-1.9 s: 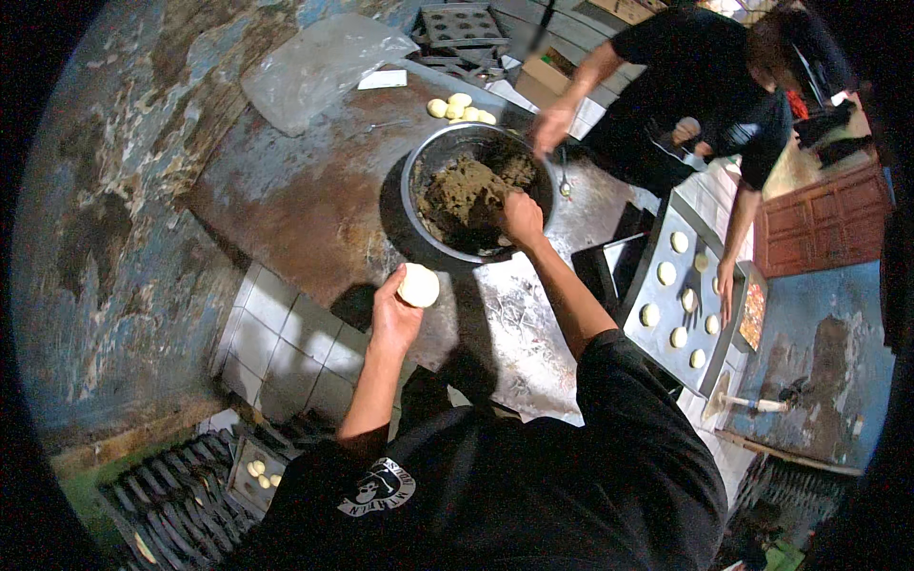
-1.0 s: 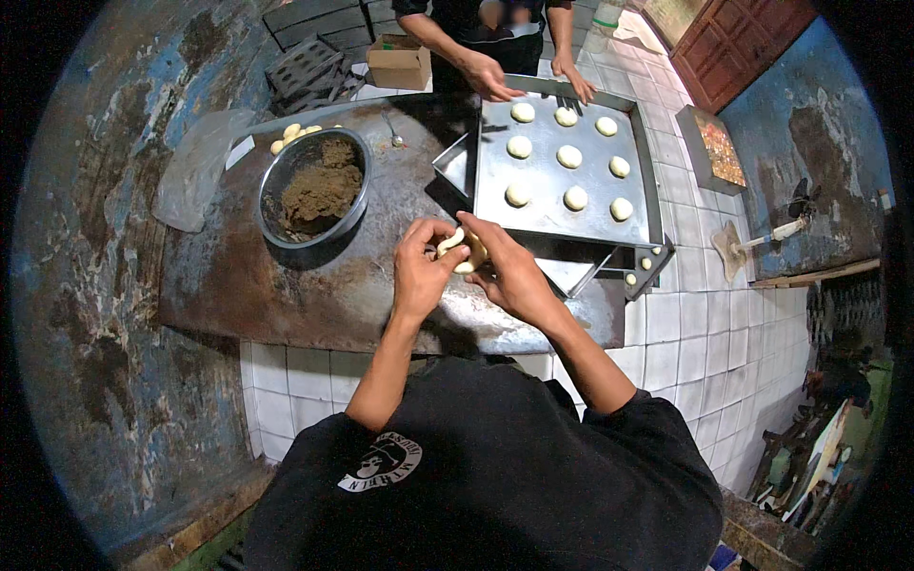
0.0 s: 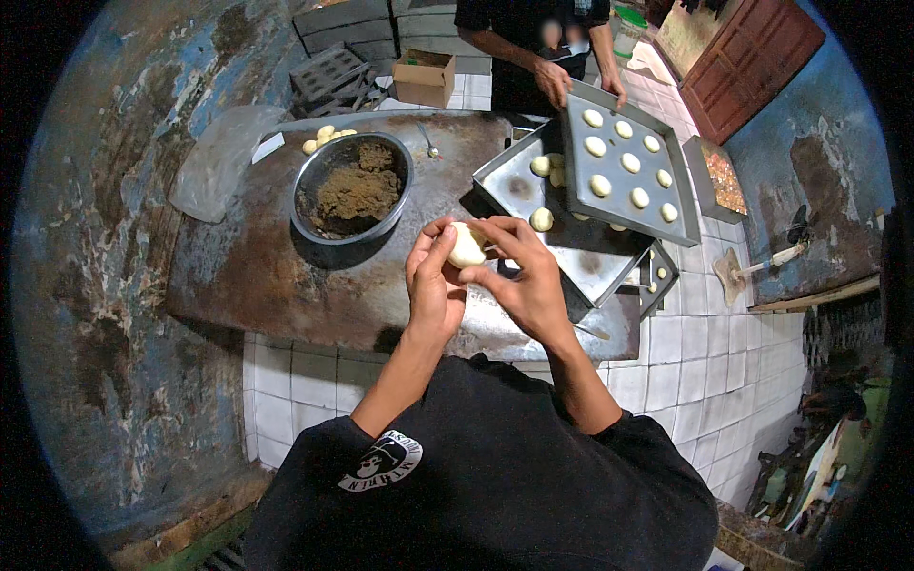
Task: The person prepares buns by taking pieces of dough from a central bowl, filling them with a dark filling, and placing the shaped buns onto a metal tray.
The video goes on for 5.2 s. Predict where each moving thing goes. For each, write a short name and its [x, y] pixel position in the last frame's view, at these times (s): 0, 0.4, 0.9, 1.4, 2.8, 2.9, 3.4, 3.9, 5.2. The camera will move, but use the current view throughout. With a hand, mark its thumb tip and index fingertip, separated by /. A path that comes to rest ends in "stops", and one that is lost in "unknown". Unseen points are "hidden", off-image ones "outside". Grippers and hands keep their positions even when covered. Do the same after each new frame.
pale dough bun: [466, 246] [436, 256] [435, 256] [450, 260] [581, 257] stops
pale dough bun: hidden [579, 207] [579, 207] [579, 207] [579, 207] [580, 206] [541, 216] [394, 247] [410, 227]
left hand: [450, 230]/[455, 217] [410, 238]/[440, 227] [397, 247]/[420, 237] [431, 228]/[445, 240] [425, 294]/[429, 291] [433, 288]/[437, 285] [529, 211]/[527, 210] [382, 241]/[392, 234] [413, 223]/[410, 210]
right hand: [474, 261]/[476, 230] [435, 251]/[442, 235] [424, 265]/[431, 243] [445, 280]/[452, 252] [571, 228]/[585, 207] [573, 221]/[580, 205] [558, 212]/[543, 209] [417, 215]/[397, 241] [422, 229]/[428, 207]

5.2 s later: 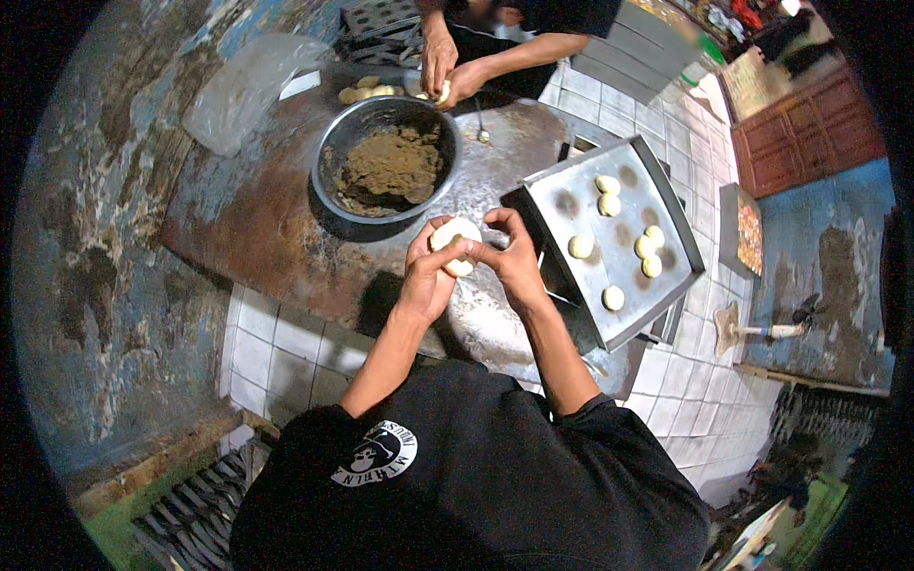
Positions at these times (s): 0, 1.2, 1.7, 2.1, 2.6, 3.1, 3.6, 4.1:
pale dough bun: [456, 247] [565, 332] [453, 343] [418, 324] [447, 320] [546, 299] [628, 233] hidden
left hand: [458, 239]/[456, 220] [543, 332]/[561, 297] [435, 308]/[463, 310] [410, 298]/[435, 290] [443, 300]/[460, 302] [543, 268]/[549, 286] [543, 276]/[546, 272] [471, 283]/[472, 281]
right hand: [465, 246]/[475, 218] [560, 326]/[571, 309] [471, 322]/[489, 307] [431, 334]/[440, 309] [457, 319]/[468, 309] [543, 297]/[559, 280] [612, 248]/[630, 228] [610, 208]/[625, 192]

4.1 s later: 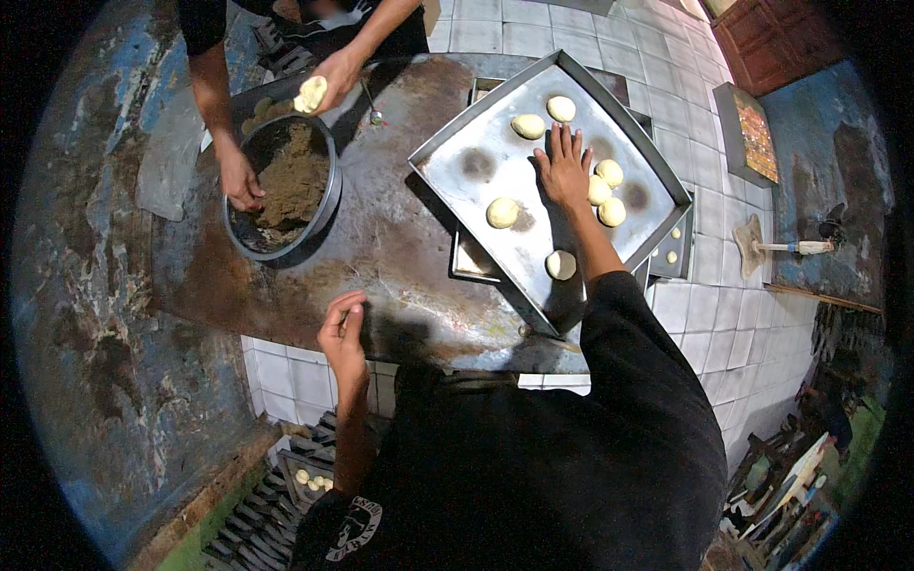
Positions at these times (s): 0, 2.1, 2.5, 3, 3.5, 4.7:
pale dough bun: [503, 213] [262, 284] [307, 262] [389, 306] [373, 316] [279, 332]
left hand: [355, 304]/[361, 299] [218, 288]/[232, 276] [266, 271]/[275, 251] [386, 318]/[371, 299] [329, 341]/[346, 316] [251, 335]/[264, 322]
right hand: [541, 152]/[556, 127] [297, 148]/[295, 154] [289, 290]/[293, 244] [399, 339]/[379, 304] [400, 347]/[378, 333] [278, 366]/[261, 349]

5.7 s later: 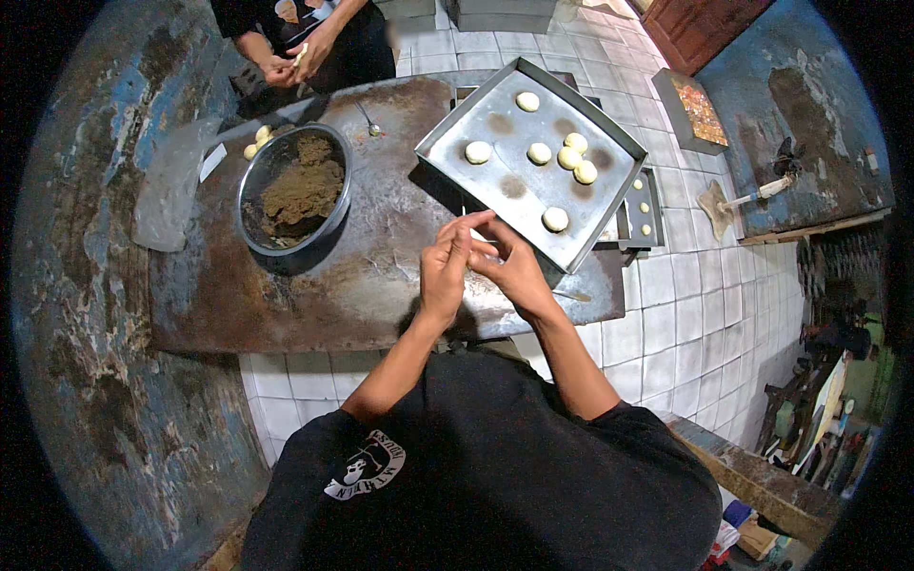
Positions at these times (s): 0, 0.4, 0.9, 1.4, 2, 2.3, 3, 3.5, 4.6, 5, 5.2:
pale dough bun: [473, 240] [509, 187] stops
pale dough bun: [584, 171] [584, 171] [584, 171] [584, 182] [431, 224] [300, 263] [272, 265] [339, 233] [417, 265] [370, 288] [344, 294]
left hand: [464, 230]/[491, 242] [434, 260]/[438, 252] [391, 282]/[393, 278] [463, 225]/[465, 222] [423, 214]/[432, 208] [278, 265]/[298, 251] [255, 268]/[266, 256] [323, 227]/[330, 213] [384, 249]/[411, 237] [356, 274]/[360, 247] [330, 270]/[343, 258]
right hand: [465, 258]/[467, 235] [508, 207]/[511, 188] [478, 180]/[493, 149] [586, 188]/[589, 185] [439, 196]/[443, 211] [329, 198]/[337, 199] [326, 164]/[329, 162] [349, 226]/[355, 201] [442, 273]/[430, 254] [373, 286]/[373, 251] [357, 298]/[353, 271]

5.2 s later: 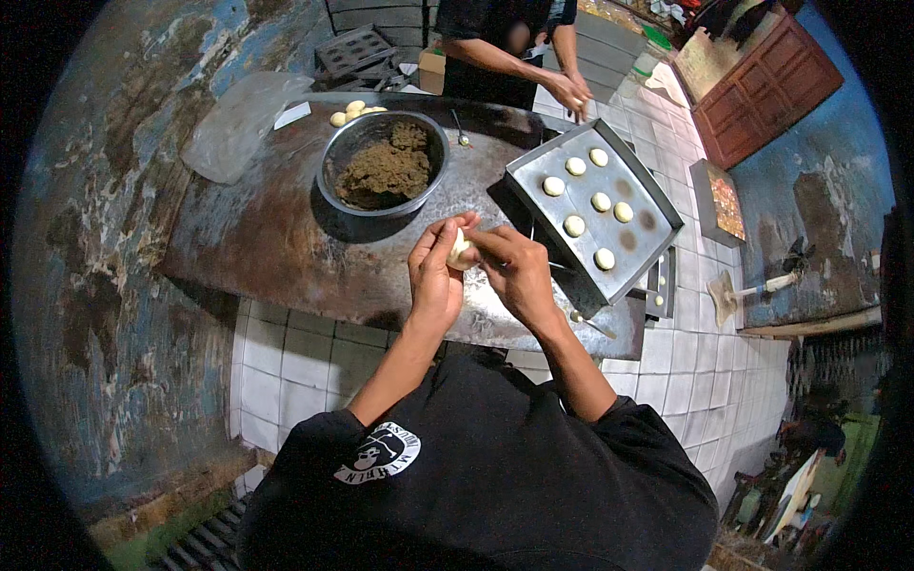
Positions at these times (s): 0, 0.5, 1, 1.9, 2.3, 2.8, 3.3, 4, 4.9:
pale dough bun: [604, 258] [604, 258] [604, 258] [604, 258] [604, 258] [604, 258] [623, 243] hidden [610, 233]
pale dough bun: [601, 201] [601, 201] [601, 201] [601, 201] [601, 201] [601, 201] [612, 190] [617, 178] [601, 191]
pale dough bun: [574, 226] [574, 226] [574, 226] [574, 226] [574, 226] [574, 226] [591, 210] [599, 196] [577, 211]
pale dough bun: [460, 248] [458, 248] [478, 239] [607, 262] [623, 243] [631, 236] [641, 227] [649, 215] [634, 216]
pale dough bun: hidden hidden hidden hidden hidden hidden [572, 235] [576, 246] [499, 250]
square metal baking tray: [596, 207] [596, 207] [596, 207] [596, 207] [596, 207] [596, 207] [603, 198] [607, 187] [597, 195]
left hand: [448, 225]/[461, 220] [438, 233]/[456, 223] [467, 224]/[483, 220] [612, 246]/[614, 254] [496, 250]/[497, 250] [489, 264]/[489, 262] [536, 237]/[535, 240] [570, 252]/[574, 240] [487, 232]/[496, 232]
right hand: [469, 255]/[473, 231] [456, 246]/[466, 224] [480, 240]/[490, 232] [606, 264]/[599, 252] [630, 233]/[638, 232] [619, 212]/[639, 202] [595, 251]/[601, 246] [607, 228]/[613, 227] [503, 211]/[487, 217]

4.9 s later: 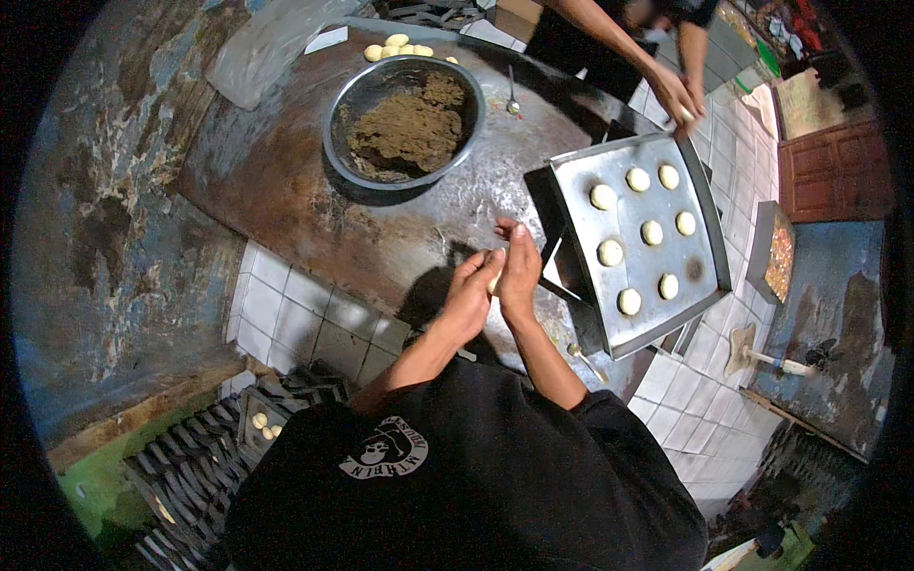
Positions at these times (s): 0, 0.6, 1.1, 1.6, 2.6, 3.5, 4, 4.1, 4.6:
pale dough bun: [496, 280] [309, 221] [315, 197] [392, 196] [543, 329] [471, 305] [439, 290] [443, 296] [504, 298]
left hand: [492, 250]/[504, 250] [300, 212]/[315, 207] [294, 199]/[308, 193] [388, 178]/[399, 170] [525, 308]/[523, 274] [465, 260]/[489, 271] [445, 258]/[469, 257] [445, 263]/[468, 264] [509, 246]/[520, 261]
right hand: [520, 229]/[501, 225] [410, 116]/[404, 98] [439, 104]/[440, 108] [421, 198]/[426, 181] [549, 338]/[560, 308] [489, 294]/[503, 277] [456, 304]/[467, 281] [467, 301]/[476, 281] [502, 305]/[516, 287]

